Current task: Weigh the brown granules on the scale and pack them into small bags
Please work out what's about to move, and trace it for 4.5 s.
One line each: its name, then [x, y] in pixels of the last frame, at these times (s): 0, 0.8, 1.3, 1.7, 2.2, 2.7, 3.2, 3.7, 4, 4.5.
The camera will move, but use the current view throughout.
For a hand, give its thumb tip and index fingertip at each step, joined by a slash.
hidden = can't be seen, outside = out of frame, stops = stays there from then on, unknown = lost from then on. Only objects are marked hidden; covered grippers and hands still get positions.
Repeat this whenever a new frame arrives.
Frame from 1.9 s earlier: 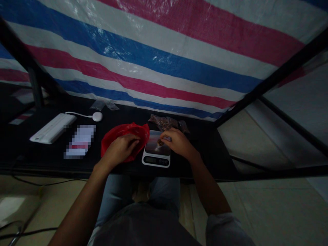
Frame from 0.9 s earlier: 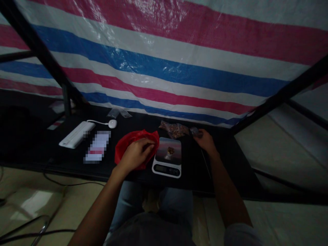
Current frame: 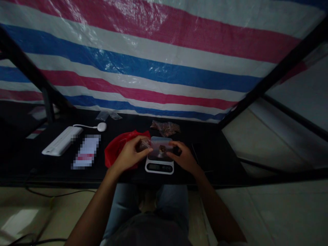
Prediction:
small clear zip bag: [146, 144] [154, 146] [150, 146] [154, 146] [155, 148] [153, 151] [158, 155] [157, 155] [157, 157] [161, 160]
left hand: [152, 149]/[150, 142] [159, 152]/[157, 142] [156, 151]/[154, 140] [159, 150]/[149, 139] [163, 155]/[153, 139] [162, 161]/[154, 139] [154, 149]/[154, 150] [156, 150]/[156, 151] [158, 152]/[159, 155] [159, 156]/[159, 160]
right hand: [168, 153]/[168, 143] [160, 148]/[155, 147] [160, 143]/[152, 136] [161, 152]/[160, 143] [162, 150]/[162, 150] [160, 153]/[158, 153] [167, 151]/[166, 153] [163, 153]/[163, 156] [161, 154]/[161, 156] [166, 159]/[165, 161]

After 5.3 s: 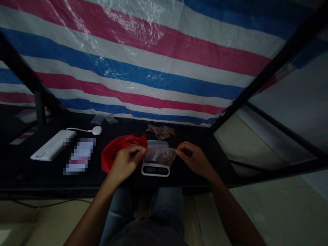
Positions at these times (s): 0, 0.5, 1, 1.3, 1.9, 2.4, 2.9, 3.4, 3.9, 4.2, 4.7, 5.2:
small clear zip bag: [162, 156] [176, 136] stops
small clear zip bag: hidden hidden [153, 128] [153, 128] [158, 128] [149, 155] [152, 175] [150, 175] [151, 172] [150, 168] [138, 157] [131, 139]
left hand: [146, 150]/[148, 153] [136, 158]/[139, 150] [146, 146]/[147, 145] [158, 131]/[159, 134] [161, 126]/[157, 125] [151, 155]/[146, 157] [156, 179]/[155, 183] [154, 166]/[149, 167] [152, 170]/[149, 165] [154, 179]/[153, 160] [143, 149]/[146, 144] [130, 142]/[130, 134]
right hand: [177, 150]/[177, 152] [192, 154]/[192, 150] [194, 162]/[197, 157] [193, 161]/[197, 156] [194, 162]/[197, 155] [173, 169]/[172, 174] [149, 171]/[153, 180] [148, 175]/[156, 173] [153, 175]/[159, 173] [156, 171]/[162, 169] [171, 157]/[172, 159] [175, 158]/[175, 162]

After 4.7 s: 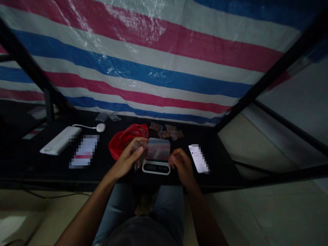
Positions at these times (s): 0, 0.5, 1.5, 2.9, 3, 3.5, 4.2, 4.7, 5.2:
small clear zip bag: [138, 154] [132, 136] [137, 137] [163, 125] stops
small clear zip bag: [171, 128] [171, 128] [171, 128] [166, 149] [162, 152] [158, 164] [147, 156] [129, 137] [128, 137]
left hand: [143, 146]/[147, 141] [132, 139]/[132, 131] [137, 139]/[132, 134] [172, 150]/[166, 157] [166, 152]/[164, 160] [157, 165]/[153, 172] [151, 161]/[151, 151] [127, 140]/[128, 130] [128, 140]/[126, 134]
right hand: [171, 155]/[172, 157] [176, 157]/[176, 160] [177, 156]/[176, 160] [165, 154]/[167, 156] [161, 160]/[164, 161] [159, 164]/[160, 173] [165, 159]/[163, 167] [175, 161]/[176, 167] [172, 152]/[172, 152]

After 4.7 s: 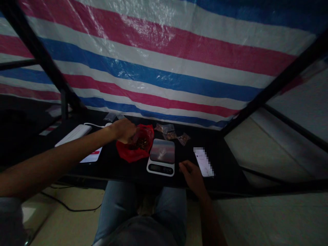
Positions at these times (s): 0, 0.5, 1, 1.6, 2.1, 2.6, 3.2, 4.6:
small clear zip bag: [135, 137] [134, 137] [134, 137] [136, 134] [170, 134] [173, 136] stops
small clear zip bag: [170, 136] [170, 136] [169, 135] [174, 134] [185, 135] [170, 150] [163, 164] [139, 135]
left hand: [134, 139]/[135, 130] [135, 139]/[133, 134] [134, 136]/[133, 134] [135, 137]/[135, 131] [175, 126]/[172, 121] [169, 148]/[167, 150] [163, 164]/[159, 168] [137, 138]/[140, 135]
right hand: [180, 163]/[180, 170] [177, 154]/[177, 154] [171, 136]/[169, 131] [175, 138]/[176, 136] [184, 140]/[185, 133] [174, 157]/[176, 150] [167, 165]/[171, 174] [180, 164]/[179, 170]

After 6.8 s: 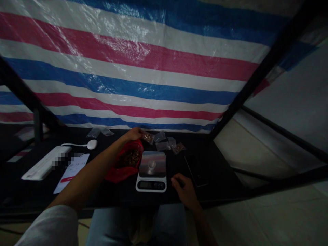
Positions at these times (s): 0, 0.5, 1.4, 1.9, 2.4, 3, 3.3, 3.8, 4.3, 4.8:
small clear zip bag: [148, 137] [149, 165] [144, 187] [146, 193] [145, 196] [148, 182] [146, 179] [123, 152] [121, 150] [120, 150]
left hand: [149, 136]/[144, 137] [142, 165]/[137, 165] [144, 185]/[142, 194] [146, 191]/[143, 200] [143, 202]/[143, 191] [155, 196]/[153, 173] [152, 188]/[150, 173] [125, 158]/[128, 146] [120, 153]/[122, 146] [120, 155]/[121, 147]
right hand: [172, 177]/[172, 184] [159, 168]/[157, 171] [139, 194]/[144, 195] [146, 188]/[148, 199] [149, 193]/[154, 201] [154, 178]/[157, 184] [149, 192]/[149, 193] [162, 178]/[159, 179] [165, 179]/[164, 182] [172, 164]/[171, 164]

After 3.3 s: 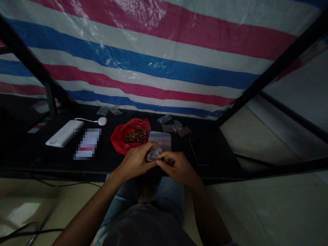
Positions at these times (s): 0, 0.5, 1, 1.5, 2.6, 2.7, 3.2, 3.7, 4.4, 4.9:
small clear zip bag: [184, 131] [184, 131] [184, 131] [184, 131] [184, 135] [182, 136] [152, 136] [144, 142] [143, 146] [144, 146]
small clear zip bag: [154, 154] [132, 130] [130, 127] [129, 127] hidden hidden [161, 124] stops
left hand: [159, 161]/[158, 149] [134, 134]/[136, 124] [130, 130]/[131, 124] [129, 131]/[130, 124] [181, 131]/[178, 134] [180, 132]/[177, 135] [151, 130]/[150, 135] [141, 142]/[140, 143] [143, 149]/[138, 146] [143, 145]/[142, 146]
right hand: [157, 163]/[157, 164] [169, 154]/[166, 154] [172, 155]/[170, 158] [178, 143]/[177, 144] [182, 139]/[182, 131] [183, 142]/[184, 131] [200, 149]/[202, 145] [201, 147]/[202, 145] [195, 149]/[204, 143] [198, 146]/[203, 143]

